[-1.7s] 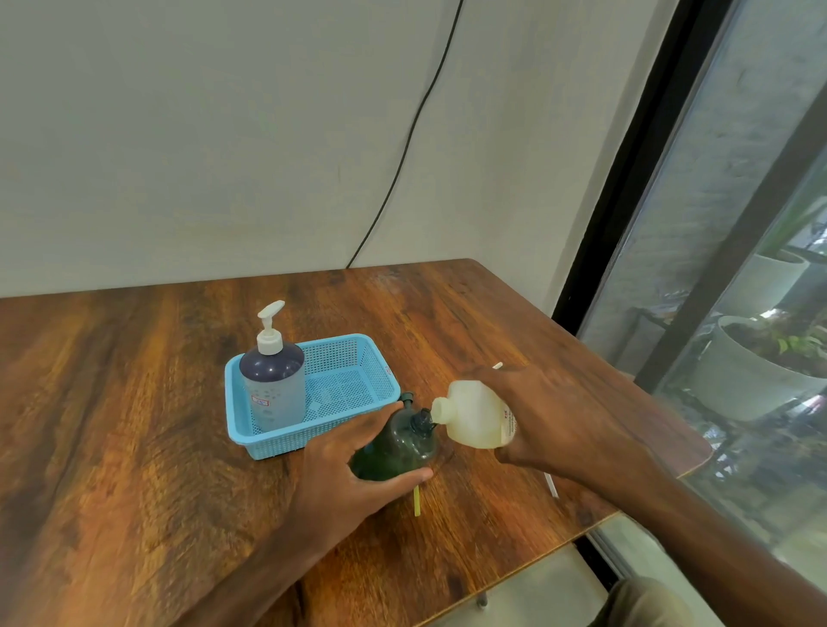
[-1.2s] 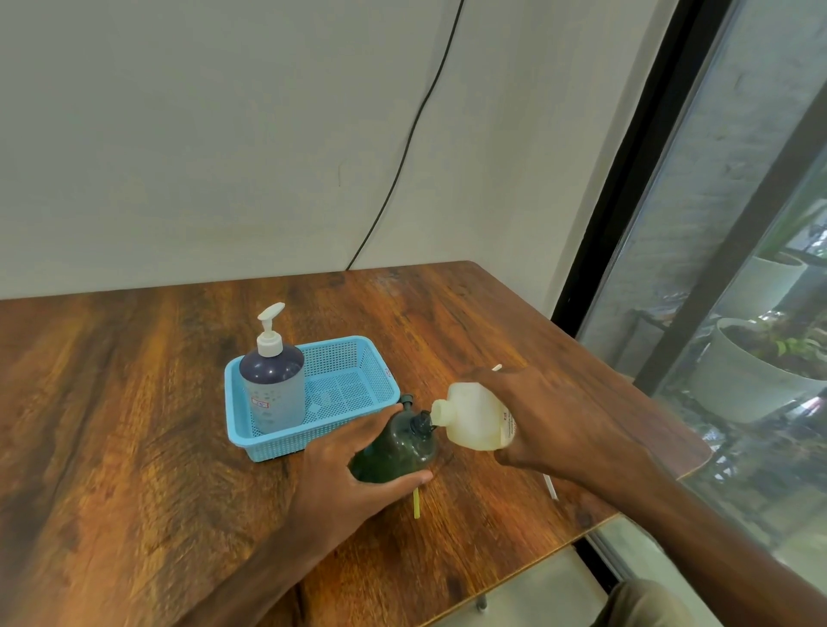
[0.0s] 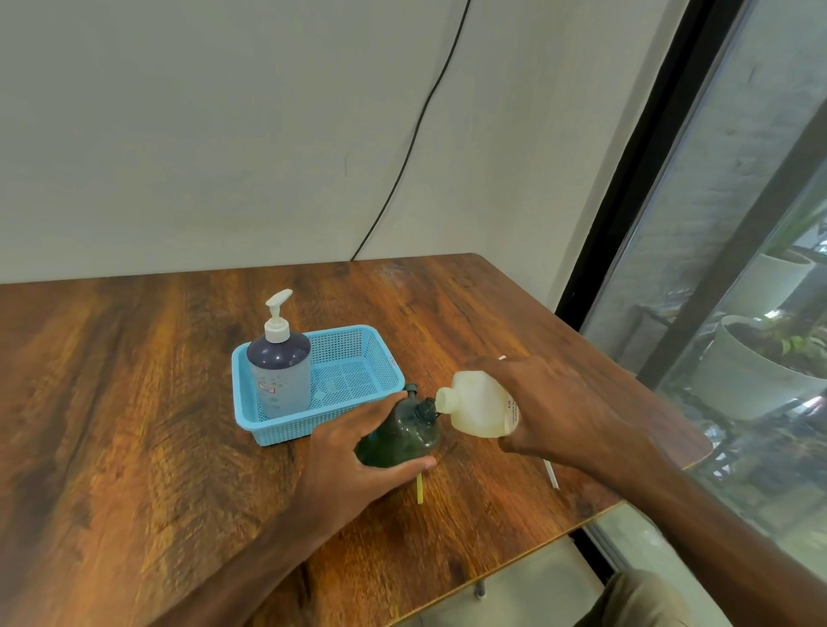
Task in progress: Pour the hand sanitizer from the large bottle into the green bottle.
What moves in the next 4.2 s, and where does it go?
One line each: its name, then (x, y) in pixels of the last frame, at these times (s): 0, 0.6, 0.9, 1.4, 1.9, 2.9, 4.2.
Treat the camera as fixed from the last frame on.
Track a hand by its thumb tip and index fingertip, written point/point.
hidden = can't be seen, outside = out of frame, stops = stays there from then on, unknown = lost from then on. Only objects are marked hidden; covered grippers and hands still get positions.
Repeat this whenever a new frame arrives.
left hand: (433, 466)/(408, 390) (433, 464)/(408, 391) (433, 464)/(406, 390) (432, 463)/(407, 388) (432, 468)/(397, 383) (435, 467)/(377, 361) (435, 467)/(377, 361)

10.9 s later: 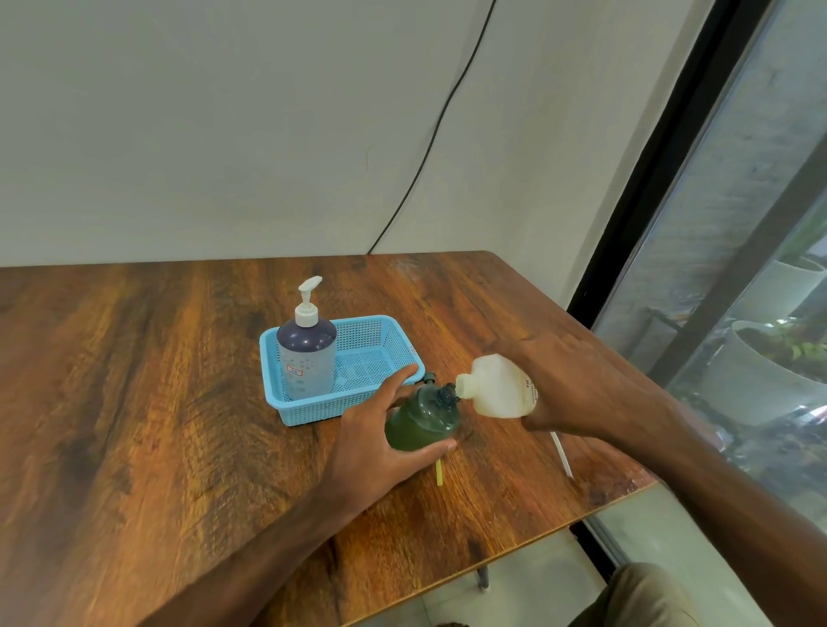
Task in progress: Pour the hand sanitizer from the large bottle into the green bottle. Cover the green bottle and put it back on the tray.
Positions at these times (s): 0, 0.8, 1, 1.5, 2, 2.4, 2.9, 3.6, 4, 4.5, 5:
green pump cap with yellow tube: (430, 380) (430, 380) (430, 380) (430, 380) (430, 380) (430, 380) (430, 380) (439, 397) (450, 393) (469, 304) (451, 320)
left hand: (454, 448)/(417, 364) (454, 448)/(417, 366) (453, 448)/(419, 369) (452, 442)/(423, 376) (435, 422)/(399, 372) (439, 426)/(403, 372) (442, 425)/(405, 371) (439, 428)/(409, 371) (444, 428)/(409, 369) (446, 435)/(414, 377) (458, 441)/(426, 377)
right hand: (509, 411)/(479, 344) (508, 413)/(479, 344) (509, 414)/(480, 346) (507, 422)/(481, 350) (486, 403)/(507, 344) (494, 401)/(525, 355) (519, 392)/(570, 351) (426, 405)/(421, 399) (436, 400)/(441, 381) (463, 318)/(467, 281) (449, 336)/(448, 302)

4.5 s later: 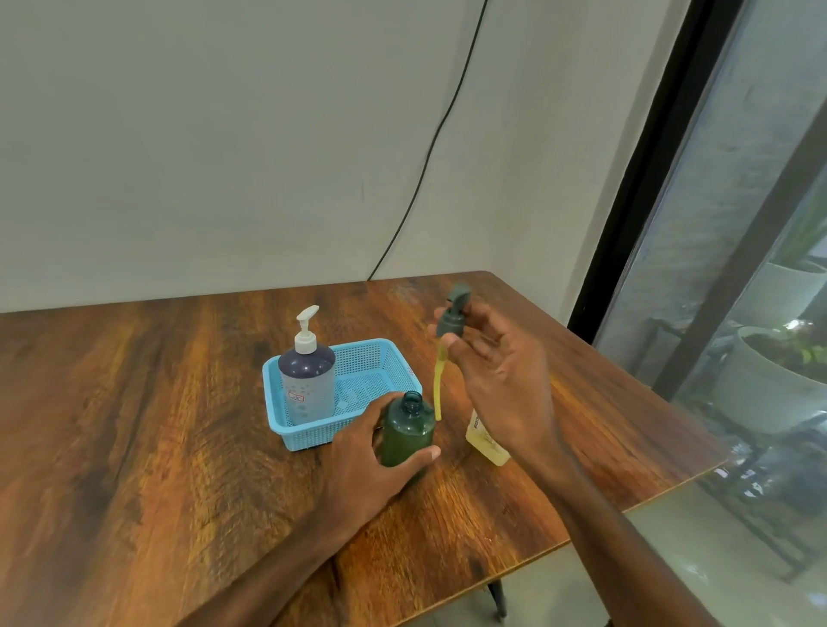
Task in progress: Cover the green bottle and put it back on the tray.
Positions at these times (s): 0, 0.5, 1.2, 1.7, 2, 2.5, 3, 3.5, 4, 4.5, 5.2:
green bottle: (406, 436) (421, 439) (432, 443) (435, 444) (438, 444) (443, 448) stops
green pump cap with yellow tube: (451, 326) (436, 342) (442, 397) (443, 394) (441, 399) (448, 395) (450, 398) stops
left hand: (442, 453)/(409, 398) (454, 459)/(421, 398) (451, 462)/(429, 398) (455, 461)/(429, 394) (426, 431)/(418, 388) (467, 411)/(453, 386) (447, 419)/(454, 389) (459, 412)/(455, 386) (446, 423)/(457, 353) (457, 419)/(444, 380) (459, 418)/(447, 388)
right hand: (450, 339)/(452, 304) (439, 356)/(436, 324) (430, 417)/(438, 383) (423, 414)/(437, 383) (416, 430)/(427, 399) (417, 449)/(440, 401) (420, 458)/(441, 393) (420, 453)/(436, 402) stops

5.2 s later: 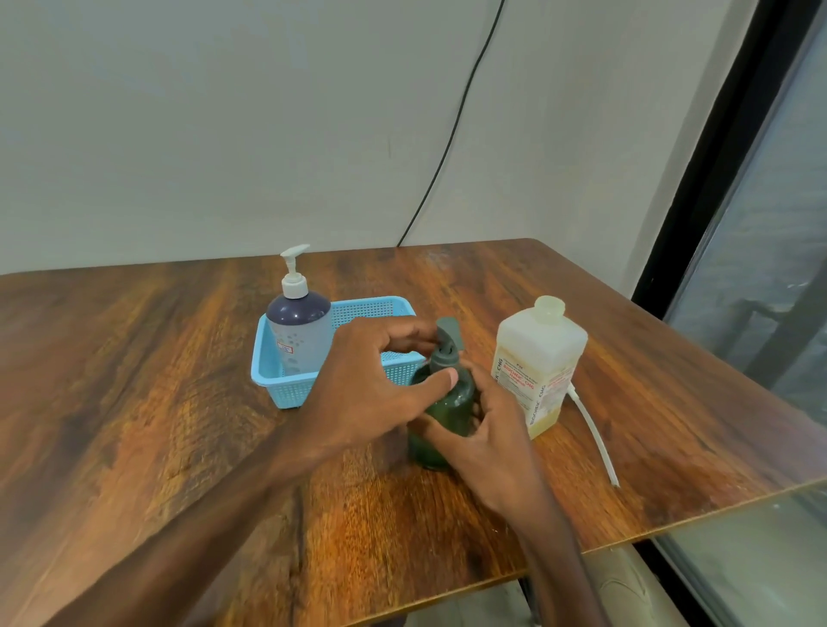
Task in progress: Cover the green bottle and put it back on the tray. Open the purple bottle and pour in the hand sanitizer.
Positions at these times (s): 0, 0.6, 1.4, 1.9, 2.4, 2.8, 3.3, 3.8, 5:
green bottle: (441, 414) (442, 415) (440, 419) (384, 285) (366, 326) stops
green pump cap with yellow tube: (446, 349) (447, 349) (451, 356) (392, 213) (367, 277) stops
purple bottle with white label: (301, 334) (301, 334) (301, 334) (301, 334) (299, 328) (285, 311) (408, 409) (408, 437) (402, 441)
white pump cap with tube: (293, 278) (293, 278) (293, 278) (293, 278) (297, 278) (280, 246) (410, 326) (411, 363) (405, 367)
left hand: (458, 373)/(448, 337) (470, 368)/(462, 354) (385, 337)/(377, 322) (337, 318)/(271, 275) (335, 336)/(284, 291) (326, 313)/(266, 262) (461, 426)/(401, 327) (447, 447)/(425, 379) (437, 454)/(436, 381)
right hand: (411, 415)/(434, 357) (410, 414)/(433, 361) (404, 417)/(443, 358) (343, 267)/(385, 246) (334, 318)/(366, 293) (351, 324)/(389, 287) (470, 339)/(450, 326) (384, 386)/(412, 353) (379, 399)/(400, 358)

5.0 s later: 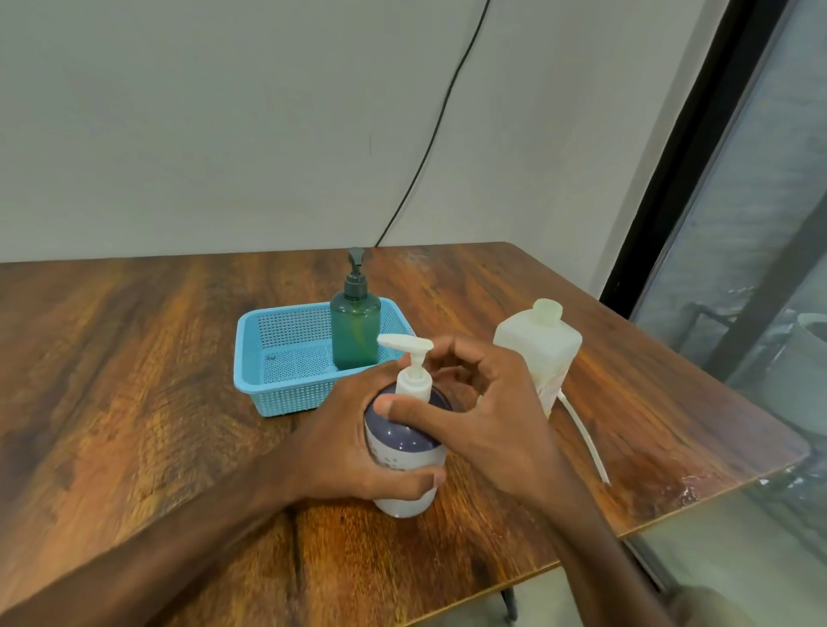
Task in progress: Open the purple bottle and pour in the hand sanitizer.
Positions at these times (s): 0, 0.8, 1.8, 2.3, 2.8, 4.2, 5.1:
purple bottle with white label: (407, 449) (411, 439) (406, 439) (406, 440) (405, 440) (387, 444) (387, 439)
white pump cap with tube: (413, 372) (416, 366) (413, 361) (413, 364) (414, 365) (457, 308) (438, 409)
left hand: (444, 460)/(440, 386) (448, 455)/(430, 373) (447, 450)/(427, 365) (445, 452)/(426, 366) (447, 451)/(428, 374) (436, 457)/(413, 374) (433, 455)/(406, 367)
right hand: (389, 406)/(407, 363) (404, 396)/(410, 343) (412, 386)/(406, 332) (417, 393)/(408, 346) (410, 385)/(406, 343) (441, 302)/(454, 308) (451, 410)/(453, 389)

